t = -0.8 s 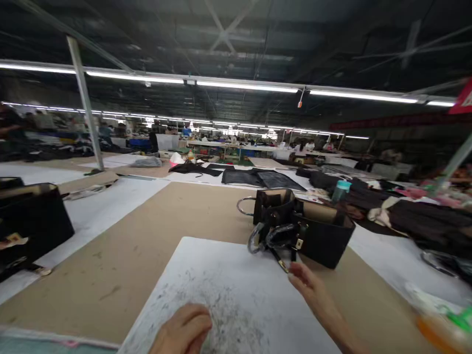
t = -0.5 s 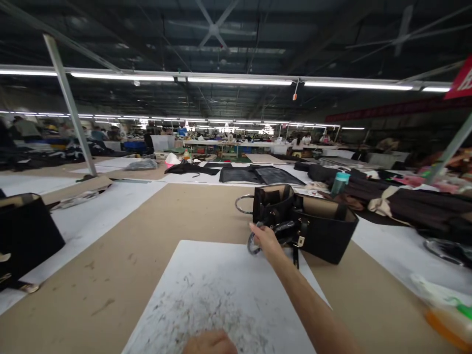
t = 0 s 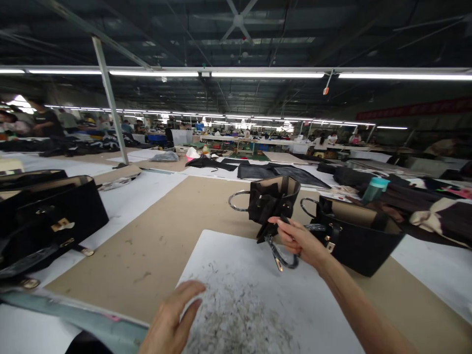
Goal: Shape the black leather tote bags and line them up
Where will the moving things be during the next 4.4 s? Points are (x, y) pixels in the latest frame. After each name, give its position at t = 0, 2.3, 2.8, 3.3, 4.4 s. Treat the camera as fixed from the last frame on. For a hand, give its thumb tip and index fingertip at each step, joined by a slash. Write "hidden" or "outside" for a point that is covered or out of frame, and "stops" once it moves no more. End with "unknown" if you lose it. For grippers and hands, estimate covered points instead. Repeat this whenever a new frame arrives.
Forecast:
black leather tote bag: (273, 205) (260, 300) (254, 310) (254, 314) (254, 307)
left hand: (198, 301)/(205, 292) outside unknown
right hand: (280, 223)/(274, 224) (226, 310)/(217, 310) (222, 288)/(211, 276) (332, 334)/(336, 296) (306, 272)/(296, 261)

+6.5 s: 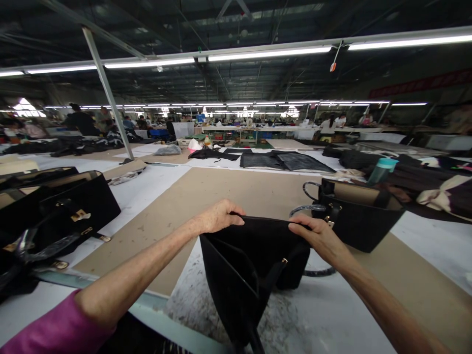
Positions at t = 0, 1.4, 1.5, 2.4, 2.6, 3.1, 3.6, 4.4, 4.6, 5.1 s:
black leather tote bag: (249, 270) (245, 276) stops
left hand: (244, 223)/(246, 223) (242, 222)/(241, 227) (242, 225)/(241, 222) (217, 229)/(227, 224) (219, 227)/(225, 228) (218, 221)/(217, 226) (215, 222)/(216, 223) (220, 220)/(222, 224) stops
right hand: (291, 226)/(288, 231) (251, 222)/(258, 229) (249, 222)/(256, 229) (249, 221)/(256, 226) (249, 221)/(256, 226) (249, 221)/(256, 226) (248, 220)/(256, 225) (234, 222)/(242, 222) (233, 222)/(241, 221) (234, 216)/(242, 223)

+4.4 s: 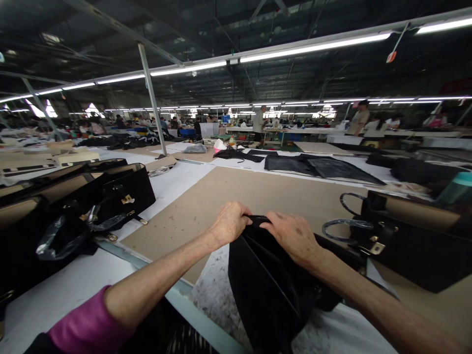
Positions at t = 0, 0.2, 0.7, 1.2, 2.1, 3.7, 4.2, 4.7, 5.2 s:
black leather tote bag: (274, 283) (274, 283) (275, 284) (276, 284) (273, 283) (291, 301) (277, 314) (275, 315) (279, 310)
left hand: (250, 222)/(252, 226) (250, 222)/(251, 226) (252, 222)/(251, 226) (259, 219)/(256, 225) (242, 203)/(244, 206) (240, 263)/(242, 255) (242, 272)/(245, 263) (238, 283)/(245, 242) (253, 252)/(250, 258)
right hand: (264, 225)/(272, 227) (262, 225)/(271, 226) (264, 219)/(272, 228) (275, 230)/(273, 221) (248, 229)/(247, 224) (326, 264)/(317, 240) (278, 257)/(265, 251) (270, 250)/(275, 258) (283, 240)/(286, 249)

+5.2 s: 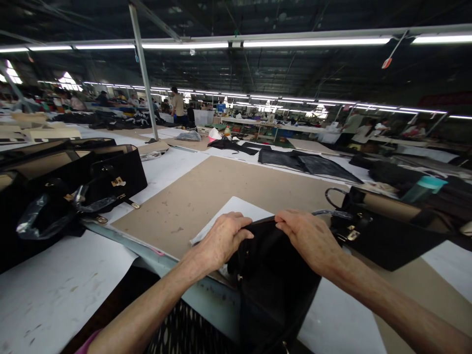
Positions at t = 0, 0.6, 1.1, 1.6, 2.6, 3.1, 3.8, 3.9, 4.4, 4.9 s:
black leather tote bag: (274, 281) (280, 279) (279, 279) (278, 278) (280, 278) (279, 279) (281, 279) (279, 279) (286, 274) (297, 276)
left hand: (252, 233)/(249, 238) (257, 230)/(258, 233) (257, 234)/(260, 238) (257, 234)/(259, 226) (254, 266)/(252, 220) (246, 265)/(247, 225) (267, 233)/(267, 219) (272, 231)/(271, 222) (274, 236)/(273, 228) (272, 235)/(267, 234)
right hand: (280, 223)/(282, 232) (286, 219)/(276, 212) (286, 219)/(277, 219) (286, 217)/(278, 218) (285, 218)/(280, 222) (285, 219)/(280, 222) (288, 219)/(283, 224) (288, 219)/(284, 225) (304, 236)/(308, 199) unknown

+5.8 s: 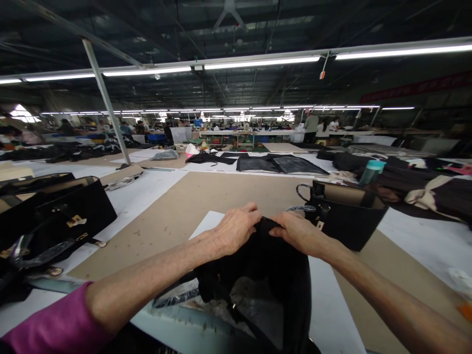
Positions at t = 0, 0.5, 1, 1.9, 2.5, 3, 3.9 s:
left hand: (251, 228)/(255, 227) (251, 232)/(260, 228) (250, 226)/(255, 229) (254, 220)/(261, 223) (244, 238)/(239, 228) (245, 225)/(244, 225) (257, 221)/(252, 222)
right hand: (274, 232)/(277, 238) (274, 231)/(275, 237) (273, 230)/(276, 236) (266, 225)/(264, 222) (262, 217)/(266, 223) (260, 221)/(260, 218) (270, 227)/(283, 235)

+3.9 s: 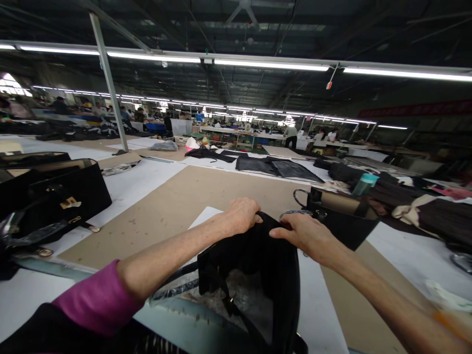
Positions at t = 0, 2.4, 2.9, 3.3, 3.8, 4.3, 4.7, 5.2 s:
black leather tote bag: (252, 275) (230, 248) (232, 242) (234, 256) (239, 253) (238, 252) (236, 251) (235, 250)
left hand: (261, 220)/(256, 220) (202, 215)/(212, 208) (214, 212)/(223, 194) (225, 224)/(226, 227) (237, 213)/(234, 217) (239, 207)/(236, 210) stops

